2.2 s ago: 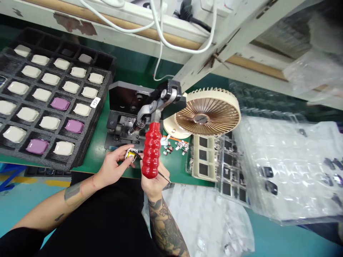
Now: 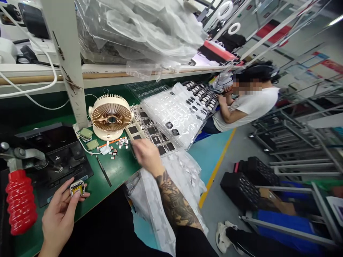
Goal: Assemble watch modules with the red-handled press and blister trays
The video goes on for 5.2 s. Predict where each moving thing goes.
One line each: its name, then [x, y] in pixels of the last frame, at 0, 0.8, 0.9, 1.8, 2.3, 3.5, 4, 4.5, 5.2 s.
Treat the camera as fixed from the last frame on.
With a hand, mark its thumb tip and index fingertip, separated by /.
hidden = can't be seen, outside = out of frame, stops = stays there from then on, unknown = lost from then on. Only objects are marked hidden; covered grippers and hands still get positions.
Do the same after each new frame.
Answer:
watch module with yellow battery: [78, 189] [82, 186] [80, 187] [80, 199] [78, 190] [74, 194] [78, 190] [82, 186] [49, 200]
beige watch back cover: hidden hidden hidden hidden hidden hidden hidden [187, 185] [53, 198]
left hand: [82, 192]/[75, 177] [82, 191]/[75, 176] [82, 190]/[76, 177] [87, 199]/[93, 191] [83, 192]/[85, 183] [80, 195]/[77, 190] unknown
right hand: [136, 147]/[130, 144] [131, 121]/[130, 120] [132, 119]/[131, 118] [84, 180]/[82, 182] [91, 178]/[89, 177] [92, 197]/[87, 186] [179, 196]/[183, 191] [186, 186]/[182, 181] [68, 197]/[56, 193]

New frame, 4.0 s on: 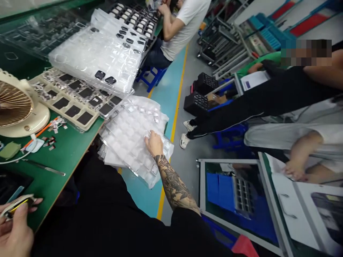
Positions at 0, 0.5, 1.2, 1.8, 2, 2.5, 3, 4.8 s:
watch module with yellow battery: [8, 208] [19, 199] outside outside outside outside outside outside
beige watch back cover: hidden [139, 127] outside outside outside outside outside outside
right hand: [144, 138]/[147, 132] [141, 128]/[139, 126] outside outside outside unknown

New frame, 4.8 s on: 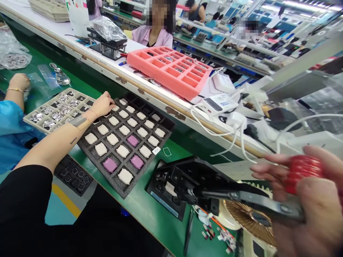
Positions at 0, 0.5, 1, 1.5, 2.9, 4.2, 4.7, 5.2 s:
red press handle: [304, 173] [231, 230] [227, 232] stops
black tweezers: hidden hidden hidden outside outside [186, 231] stops
watch module with yellow battery: hidden [105, 112] [164, 226] [167, 210] [168, 212] [169, 216] [164, 213] [166, 216]
left hand: [115, 105]/[115, 104] [110, 112]/[104, 110] [158, 220]/[161, 202] [170, 216]/[170, 201] [170, 218]/[168, 201] [170, 220]/[168, 207] [167, 219]/[164, 206] [170, 223]/[166, 209]
right hand: [309, 172]/[322, 159] [236, 238]/[266, 238] [188, 233]/[183, 222] [190, 242]/[194, 231] outside outside/[227, 250] outside/[226, 242] outside

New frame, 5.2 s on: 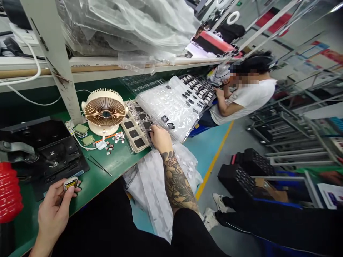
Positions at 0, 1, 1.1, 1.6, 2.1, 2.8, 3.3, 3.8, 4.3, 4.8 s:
watch module with yellow battery: [71, 184] [71, 180] [69, 179] [73, 182] [77, 184] [91, 179] [86, 181] [84, 175] [78, 177] [54, 192]
beige watch back cover: hidden hidden hidden hidden hidden hidden hidden hidden [132, 160] [53, 190]
black watch cover: [165, 119] [152, 132] [120, 149] [85, 187] [120, 154] [123, 154] stops
left hand: [74, 186]/[70, 179] [72, 181]/[71, 171] [72, 178]/[70, 174] [75, 183]/[74, 174] [81, 186]/[78, 175] [100, 180]/[91, 165] [94, 181]/[83, 169] [89, 179]/[80, 169] [81, 180]/[77, 168] [49, 196]/[55, 179]
right hand: [152, 132]/[149, 129] [149, 132]/[147, 122] [120, 153]/[116, 143] [81, 191]/[72, 186] [120, 160]/[117, 153] [180, 181]/[179, 177] [168, 150]/[169, 147] [172, 150]/[172, 149] [134, 166]/[135, 158] [62, 191]/[52, 180]

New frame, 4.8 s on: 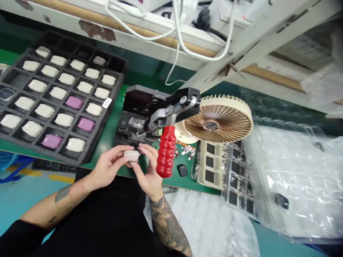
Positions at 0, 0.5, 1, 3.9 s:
red press handle: [167, 151] [167, 151] [341, 4] hidden
watch module with yellow battery: [131, 157] [126, 154] [122, 161] hidden
beige watch back cover: [131, 155] [126, 152] [122, 161] hidden
left hand: [129, 157]/[134, 147] [123, 154]/[128, 145] [125, 171]/[123, 159] [129, 151]/[138, 145]
right hand: [135, 161]/[138, 149] [141, 156]/[140, 149] [176, 160]/[190, 121] [264, 177]/[253, 110]

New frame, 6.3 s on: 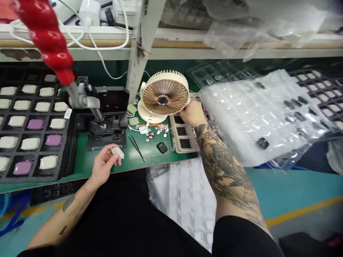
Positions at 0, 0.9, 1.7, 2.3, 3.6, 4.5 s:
watch module with yellow battery: [118, 153] [115, 150] [112, 153] [111, 149] [103, 151] [102, 142]
beige watch back cover: [118, 152] [115, 149] [112, 152] [111, 149] [103, 150] [101, 141]
tiny watch component: hidden [129, 145] [118, 152] [118, 147] hidden hidden
left hand: [119, 153]/[118, 146] [115, 150]/[116, 145] [111, 153]/[114, 147] [109, 151]/[111, 144] [107, 154]/[107, 140] [99, 141]/[103, 139]

